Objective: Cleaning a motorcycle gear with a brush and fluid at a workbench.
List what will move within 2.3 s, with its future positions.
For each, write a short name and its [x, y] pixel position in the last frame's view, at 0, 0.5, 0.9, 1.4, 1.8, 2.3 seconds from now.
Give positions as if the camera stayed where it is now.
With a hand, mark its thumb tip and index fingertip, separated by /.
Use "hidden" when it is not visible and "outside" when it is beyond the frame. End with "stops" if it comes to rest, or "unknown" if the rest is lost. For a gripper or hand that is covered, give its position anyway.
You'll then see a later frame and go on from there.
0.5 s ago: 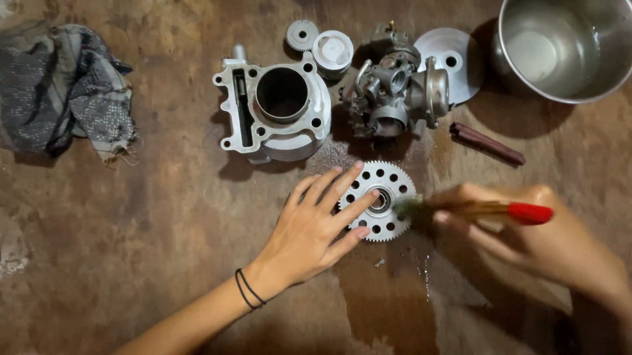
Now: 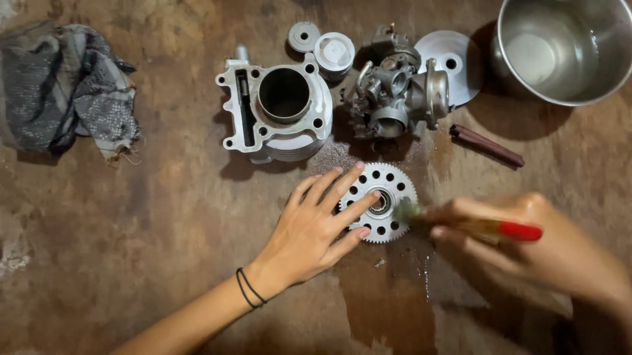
wooden paintbrush with red tip: [469, 224] [468, 225] [473, 211] [459, 246] [466, 229] [475, 211]
right hand: [447, 237]/[439, 229] [450, 236]/[435, 220] [447, 231]/[432, 213] [442, 260]/[428, 245] [445, 240]/[433, 227] [447, 229]/[434, 211]

